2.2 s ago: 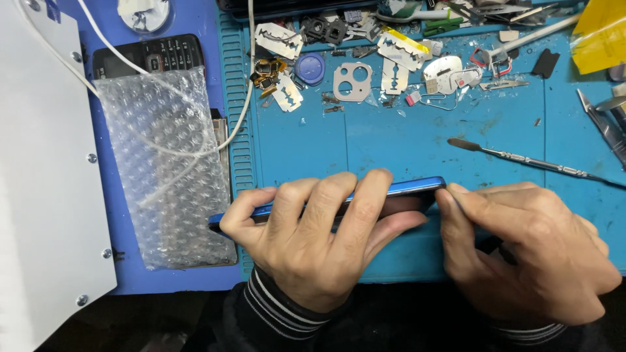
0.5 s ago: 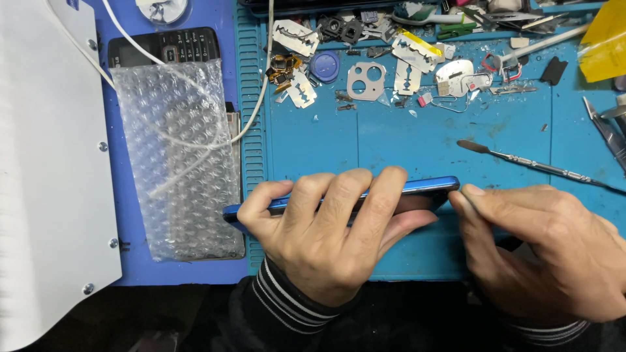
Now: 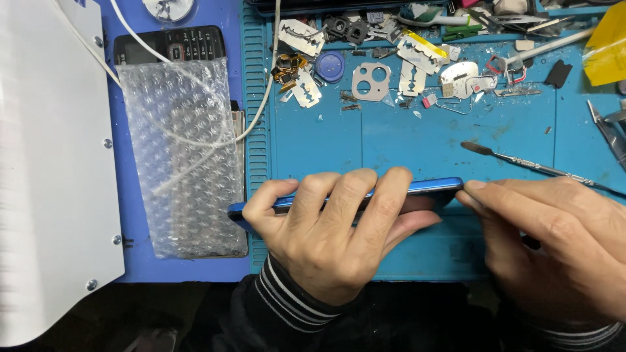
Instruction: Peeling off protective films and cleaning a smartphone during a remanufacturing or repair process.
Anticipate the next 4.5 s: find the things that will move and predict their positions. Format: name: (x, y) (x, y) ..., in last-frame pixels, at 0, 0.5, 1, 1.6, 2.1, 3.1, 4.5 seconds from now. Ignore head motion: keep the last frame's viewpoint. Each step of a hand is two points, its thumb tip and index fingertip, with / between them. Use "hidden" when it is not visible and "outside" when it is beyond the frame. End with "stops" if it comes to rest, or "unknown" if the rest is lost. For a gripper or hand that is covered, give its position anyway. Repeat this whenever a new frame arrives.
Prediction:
small grey-blue cleaning wipe: (472, 198) (470, 198) (490, 197) (476, 187) (500, 190) (472, 193) (470, 204)
right hand: (468, 193)/(479, 184) (465, 187)/(479, 182) (513, 195)/(476, 174) (472, 197)/(484, 174) (470, 199)/(487, 153) (464, 204)/(499, 180) (454, 227)/(467, 190)

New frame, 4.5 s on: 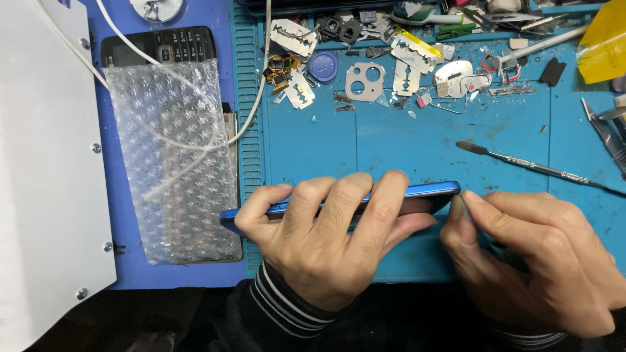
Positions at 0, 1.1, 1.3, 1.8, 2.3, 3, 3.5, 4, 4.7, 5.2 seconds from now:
small grey-blue cleaning wipe: (465, 203) (465, 201) (465, 202) (459, 198) (467, 199) (468, 199) (467, 199) (446, 199) (449, 198) (461, 196)
right hand: (449, 226)/(461, 190) (452, 206)/(479, 185) (453, 214)/(475, 188) (451, 204)/(473, 187) (458, 212)/(464, 187) (460, 215)/(456, 184) (460, 220)/(461, 183) (449, 201)/(456, 192) (453, 201)/(461, 187) (467, 192)/(474, 185)

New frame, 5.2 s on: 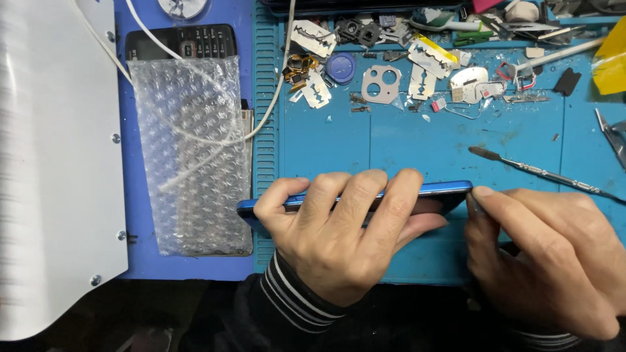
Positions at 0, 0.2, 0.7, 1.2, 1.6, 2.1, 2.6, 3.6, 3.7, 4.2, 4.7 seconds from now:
small grey-blue cleaning wipe: (473, 202) (474, 203) (473, 203) (475, 203) (460, 202) (469, 201) (472, 204) stops
left hand: (441, 198)/(412, 166) (441, 198)/(411, 166) (442, 198)/(413, 167) (442, 200)/(411, 168) (441, 196)/(410, 167) (437, 201)/(407, 172) (430, 205)/(399, 175) (428, 208)/(399, 175) (429, 208)/(399, 175) (430, 205)/(401, 176) (434, 210)/(403, 177)
right hand: (480, 199)/(488, 191) (480, 195)/(488, 193) (480, 200)/(486, 192) (482, 198)/(490, 193) (466, 209)/(469, 195) (477, 222)/(476, 190) (477, 230)/(476, 195) (477, 231)/(470, 198) (475, 231)/(475, 196) (473, 239)/(474, 198) (471, 234)/(475, 203)

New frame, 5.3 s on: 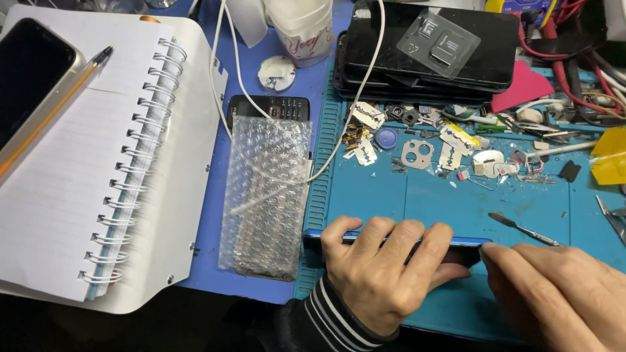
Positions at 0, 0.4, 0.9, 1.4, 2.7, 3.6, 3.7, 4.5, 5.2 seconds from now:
small grey-blue cleaning wipe: (482, 253) (480, 255) (483, 249) (458, 250) (467, 250) (442, 252) (457, 252) (473, 250) (473, 250)
left hand: (471, 252)/(442, 225) (465, 246)/(440, 220) (462, 240)/(438, 217) (459, 234)/(435, 216) (457, 238)/(434, 219) stops
right hand: (491, 276)/(488, 248) (492, 275)/(486, 249) (491, 267)/(488, 245) (472, 276)/(464, 244) (482, 278)/(471, 246) (469, 272)/(458, 247) (483, 280)/(465, 245) (483, 275)/(477, 247) (483, 273)/(475, 247)

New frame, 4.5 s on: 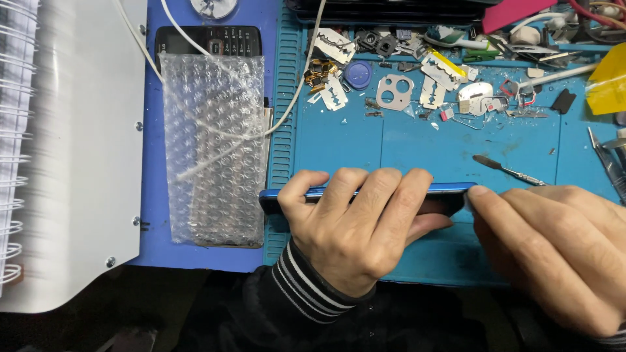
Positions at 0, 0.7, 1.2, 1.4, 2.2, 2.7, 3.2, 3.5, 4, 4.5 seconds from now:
small grey-blue cleaning wipe: (468, 200) (468, 201) (462, 202) (455, 204) (430, 204) (440, 202) (458, 199) (452, 201) (454, 202) (438, 203)
left hand: (453, 197)/(421, 168) (453, 196)/(421, 168) (451, 196)/(419, 167) (450, 193)/(419, 168) (428, 181)/(415, 165) (441, 189)/(416, 169) (447, 195)/(416, 167) (447, 195)/(416, 170) (446, 198)/(414, 169) (446, 189)/(421, 165)
right hand: (477, 228)/(474, 198) (478, 226)/(472, 197) (473, 211)/(471, 194) (469, 227)/(458, 197) (447, 222)/(439, 195) (455, 228)/(445, 195) (470, 218)/(464, 193) (465, 212)/(459, 193) (473, 222)/(461, 195) (461, 229)/(448, 196)

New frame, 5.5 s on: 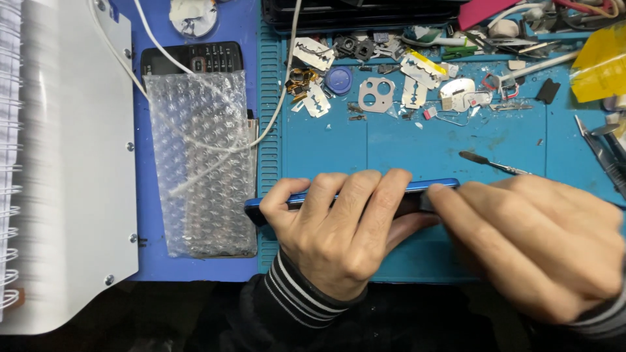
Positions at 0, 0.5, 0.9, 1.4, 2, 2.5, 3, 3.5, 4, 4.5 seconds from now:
blue smartphone: (352, 201) (348, 202) (354, 206) (356, 208) (404, 209) (421, 213) (415, 214) (415, 214) (414, 216) (432, 225)
small grey-blue cleaning wipe: (426, 200) (454, 191) hidden hidden hidden (547, 204) (471, 207) (473, 207) (409, 216) (410, 221)
left hand: (430, 193)/(400, 166) (439, 205)/(398, 169) (437, 201)/(394, 144) (437, 205)/(383, 170) (359, 228)/(339, 209) (382, 217)/(370, 195) (383, 218)/(371, 196) (379, 216)/(372, 197) (384, 218)/(374, 197) (386, 229)/(378, 207)
right hand: (445, 218)/(436, 193) (472, 215)/(466, 184) (432, 270)/(421, 243) (449, 229)/(455, 221) (466, 227)/(467, 207) (547, 208)/(561, 184) (492, 219)/(477, 201) (484, 223)/(483, 201) (439, 231)/(421, 209) (452, 227)/(421, 209)

